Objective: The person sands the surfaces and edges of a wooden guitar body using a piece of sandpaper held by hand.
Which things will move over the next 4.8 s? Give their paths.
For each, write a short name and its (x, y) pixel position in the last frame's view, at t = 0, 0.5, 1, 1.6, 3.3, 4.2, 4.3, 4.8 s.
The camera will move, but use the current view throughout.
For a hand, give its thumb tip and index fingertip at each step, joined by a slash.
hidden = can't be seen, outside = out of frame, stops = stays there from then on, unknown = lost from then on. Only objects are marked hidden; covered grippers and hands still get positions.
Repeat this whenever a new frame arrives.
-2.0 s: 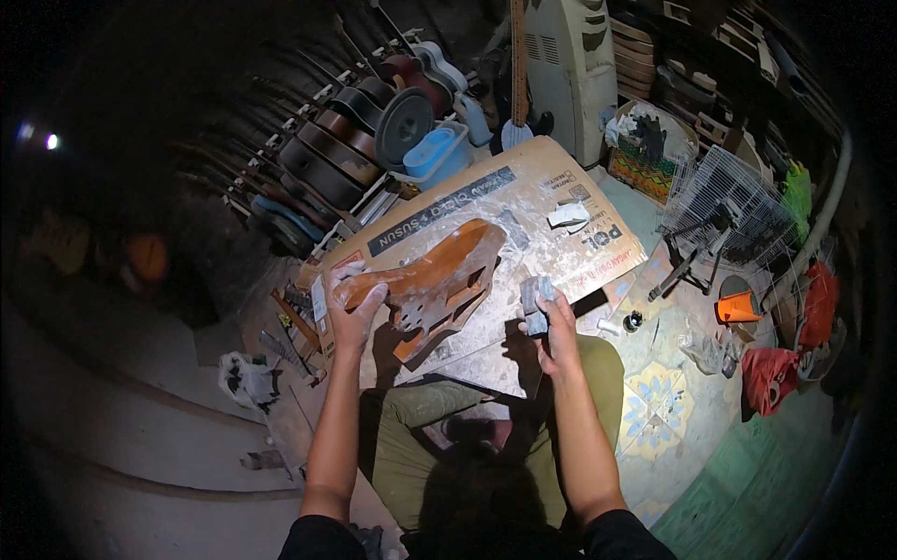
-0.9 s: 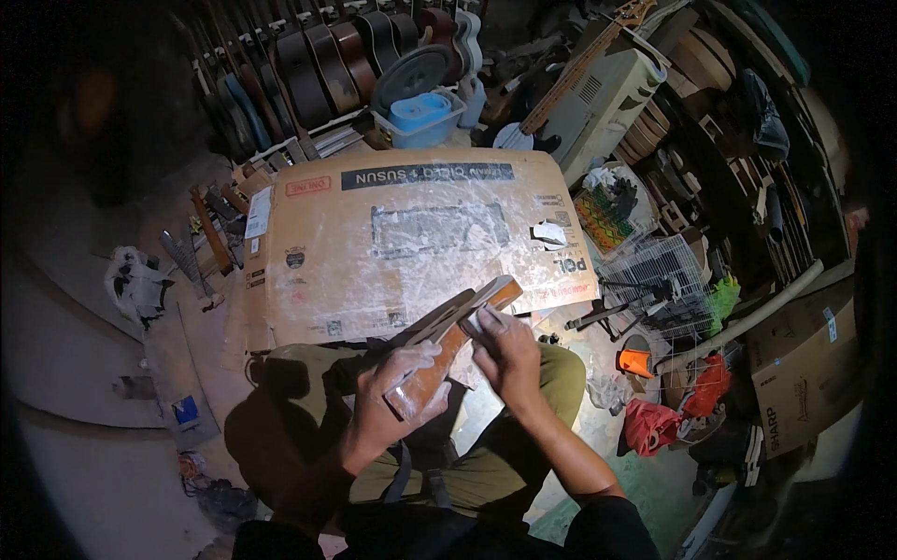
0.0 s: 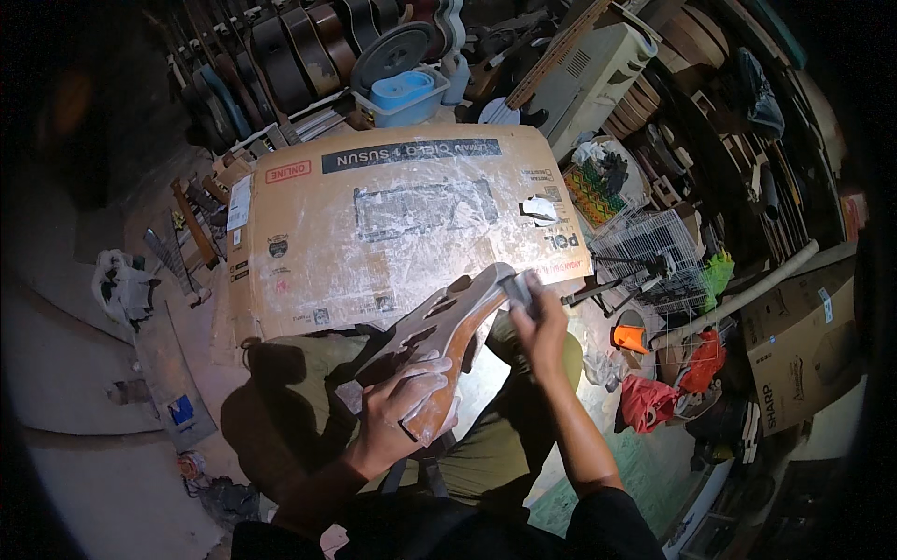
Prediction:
grey sandpaper block: (519, 291) (499, 308) (479, 328) (489, 320) (491, 328) (524, 304) (507, 314) (520, 300)
left hand: (457, 407)/(444, 379) (456, 409)/(444, 383) (456, 412)/(444, 383) (456, 414)/(448, 384) (418, 405)/(411, 380) (433, 413)/(421, 387) (439, 417)/(426, 391) (431, 410)/(419, 389)
right hand: (510, 311)/(522, 288) (500, 327)/(509, 303) (494, 334)/(503, 305) (494, 333)/(502, 306) (488, 349)/(499, 312) (504, 329)/(518, 301) (498, 337)/(511, 308) (504, 324)/(517, 296)

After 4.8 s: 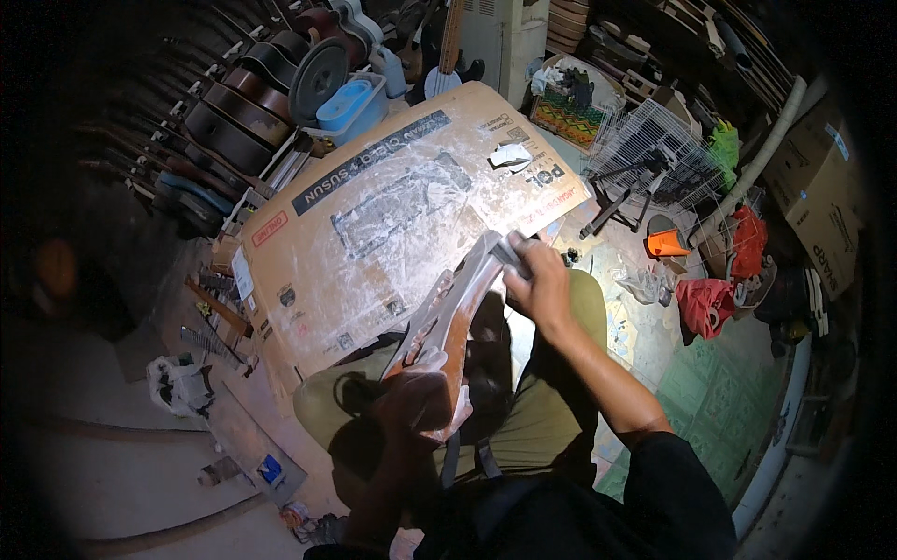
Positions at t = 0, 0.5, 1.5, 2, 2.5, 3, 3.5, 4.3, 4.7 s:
grey sandpaper block: (510, 256) (511, 264) (487, 306) (493, 289) (515, 262) (523, 261) (503, 291) (494, 283) (481, 263)
left hand: (456, 396)/(432, 381) (455, 401)/(430, 377) (466, 394)/(442, 368) (457, 387)/(440, 372) (464, 387)/(458, 376) (474, 393)/(463, 386) (471, 406)/(450, 380) (467, 396)/(445, 376) (431, 391)/(408, 372)
right hand: (504, 285)/(505, 253) (501, 294)/(499, 262) (496, 317)/(497, 283) (500, 300)/(503, 265) (507, 296)/(513, 264) (511, 294)/(517, 263) (506, 311)/(509, 278) (493, 305)/(499, 275) (476, 292)/(480, 268)

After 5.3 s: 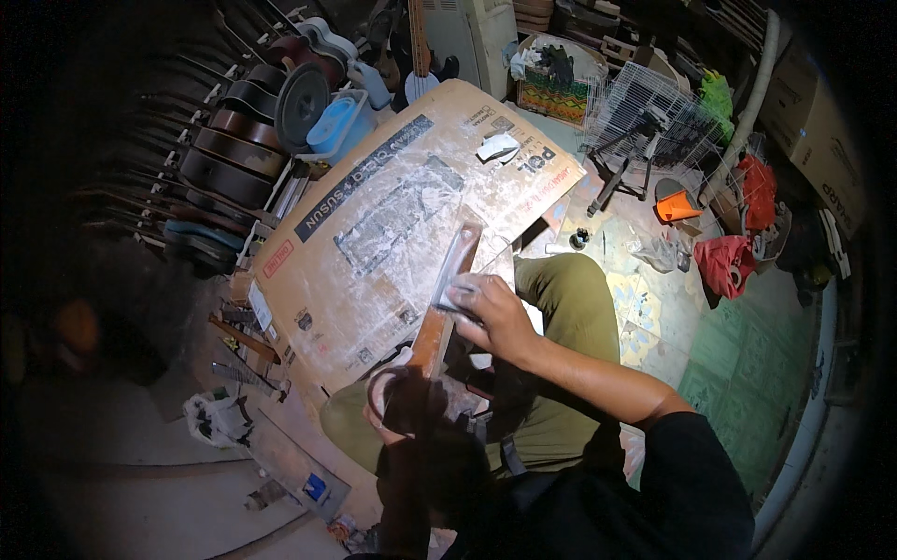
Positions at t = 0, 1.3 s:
grey sandpaper block: (453, 295) (470, 257)
left hand: (425, 383)/(399, 372) (453, 395)/(432, 381)
right hand: (464, 297)/(463, 274) (485, 288)/(474, 255)

